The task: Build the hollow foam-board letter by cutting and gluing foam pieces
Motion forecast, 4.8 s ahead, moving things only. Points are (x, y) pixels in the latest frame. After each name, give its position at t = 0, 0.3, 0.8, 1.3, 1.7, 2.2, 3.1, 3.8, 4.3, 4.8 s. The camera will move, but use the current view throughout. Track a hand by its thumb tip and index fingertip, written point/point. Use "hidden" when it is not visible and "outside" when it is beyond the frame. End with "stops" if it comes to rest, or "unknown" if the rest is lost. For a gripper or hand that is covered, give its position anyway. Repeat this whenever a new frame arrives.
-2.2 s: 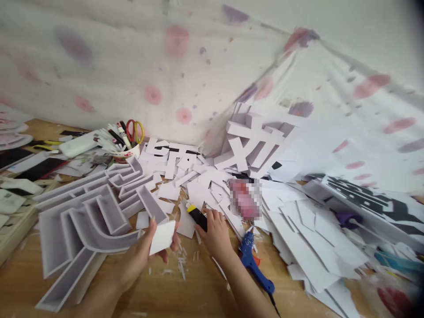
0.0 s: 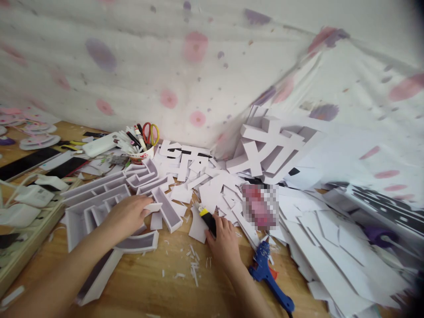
small white foam piece: (153, 208) (152, 207) (152, 207) (151, 206) (146, 201) (180, 243) (184, 249) (181, 247) (182, 250) (178, 246)
black and yellow utility knife: (209, 222) (210, 222) (209, 222) (209, 222) (209, 221) (217, 227) (217, 227) (209, 222) (212, 203) (209, 197)
long angled white foam scrap: (203, 215) (203, 215) (203, 215) (203, 215) (203, 215) (203, 215) (203, 215) (203, 215) (199, 209) (196, 201)
left hand: (145, 208)/(152, 209) (147, 208)/(154, 205) (145, 212)/(154, 205) (148, 212)/(152, 201) (148, 208)/(145, 196) (178, 248)/(178, 231) (184, 253)/(180, 238) (181, 255)/(179, 236) (182, 257)/(180, 235) (179, 254)/(177, 230)
right hand: (210, 229)/(212, 216) (210, 229)/(213, 216) (210, 229)/(212, 216) (210, 229)/(212, 216) (211, 230)/(211, 217) (252, 208)/(265, 194) (260, 212)/(269, 202) (211, 232)/(213, 218) (208, 207)/(212, 202) (209, 204)/(212, 199)

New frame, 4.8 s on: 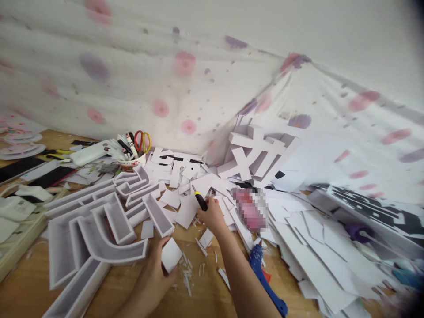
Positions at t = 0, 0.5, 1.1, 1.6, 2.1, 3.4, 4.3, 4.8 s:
small white foam piece: (171, 254) (188, 240) (201, 265) (187, 249) stops
black and yellow utility knife: (201, 202) (215, 233) (230, 238) (222, 242) (211, 250) (190, 244) (192, 246) (196, 252)
left hand: (172, 263)/(170, 237) (183, 243)/(184, 231) (194, 280)/(208, 281) (181, 255)/(179, 248) (186, 255)/(184, 243) (186, 256)/(186, 245) stops
right hand: (201, 210)/(204, 204) (212, 236)/(211, 234) (224, 240)/(224, 237) (217, 243)/(217, 241) (209, 257)/(208, 242) (201, 261)/(193, 238) (206, 263)/(194, 239) (215, 272)/(197, 244)

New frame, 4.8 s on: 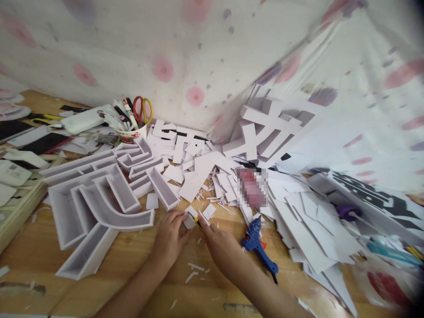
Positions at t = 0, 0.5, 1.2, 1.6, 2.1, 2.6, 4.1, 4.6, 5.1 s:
black and yellow utility knife: (199, 223) (202, 228) (206, 238) (208, 238) (197, 221) (197, 222) (214, 243) (204, 200) (212, 206)
right hand: (216, 240)/(200, 216) (222, 246)/(203, 222) (218, 250)/(205, 230) (218, 251)/(207, 232) (204, 233)/(197, 214) (205, 232)/(197, 214) (221, 254)/(211, 231) (204, 205)/(203, 195) (201, 207)/(201, 219)

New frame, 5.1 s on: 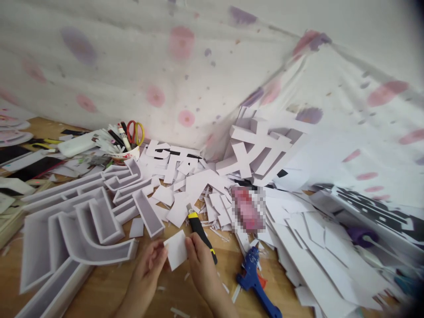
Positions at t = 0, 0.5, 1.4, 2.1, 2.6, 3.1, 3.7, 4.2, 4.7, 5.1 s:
small white foam piece: (176, 250) (178, 254) (175, 258) (182, 248) (143, 218) (139, 215) (135, 213) stops
narrow white foam rectangle: hidden hidden (187, 248) (179, 246) (176, 253) stops
left hand: (170, 251)/(167, 244) (179, 249)/(178, 251) (179, 248)/(178, 253) (184, 249)/(183, 247) (137, 223)/(138, 216) unknown
right hand: (187, 236)/(187, 250) (190, 238)/(183, 253) (185, 243)/(186, 259) (188, 247)/(184, 257) (189, 250)/(185, 246) (187, 254)/(182, 257) (178, 246)/(174, 248) (176, 251)/(171, 253) stops

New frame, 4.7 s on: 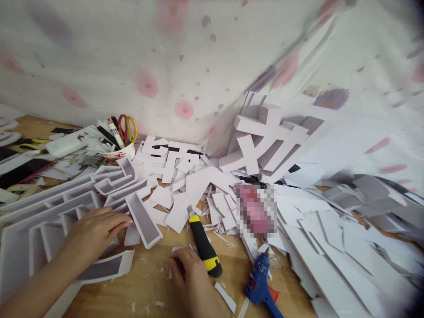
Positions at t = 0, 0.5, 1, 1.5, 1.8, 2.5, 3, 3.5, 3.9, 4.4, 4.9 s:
blue hot glue gun: (261, 283) (261, 283) (261, 283) (261, 283) (261, 283) (261, 283) (261, 283) (260, 285) (264, 283) (215, 244) (186, 248)
left hand: (129, 221)/(129, 224) (128, 220)/(128, 223) (127, 221)/(128, 222) (126, 220)/(128, 221) (125, 222)/(128, 222) (127, 224)/(127, 222) (129, 221)/(130, 221) (129, 221)/(131, 221) (129, 221)/(130, 223) (125, 219)/(128, 218) (126, 234)/(129, 226)
right hand: (174, 262)/(169, 265) (174, 263)/(169, 264) (258, 213)/(268, 208) (244, 199)/(258, 196) (243, 199)/(259, 195) (244, 199)/(262, 194) (275, 290)/(275, 269) (270, 308)/(261, 280) (265, 299)/(261, 278) (214, 250)/(203, 248) (183, 259)/(174, 254)

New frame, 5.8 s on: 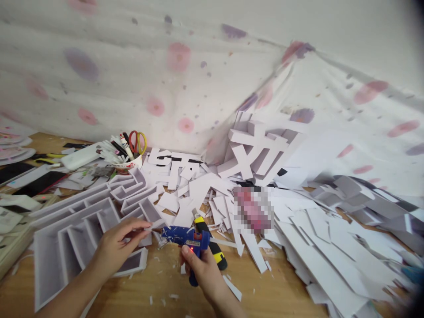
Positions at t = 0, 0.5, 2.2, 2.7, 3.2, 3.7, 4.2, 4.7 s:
small white foam piece: (155, 225) (154, 225) hidden (151, 221) (151, 221) (150, 219) (142, 221) (137, 229)
blue hot glue gun: (190, 239) (192, 238) (197, 233) (196, 233) (193, 239) (208, 239) (238, 253) (247, 253)
right hand: (184, 245)/(186, 251) (186, 243)/(186, 250) (194, 238)/(189, 246) (192, 238)/(186, 245) (190, 244)/(187, 252) (203, 246)/(202, 250) (231, 255)/(233, 252) (242, 256)/(247, 250)

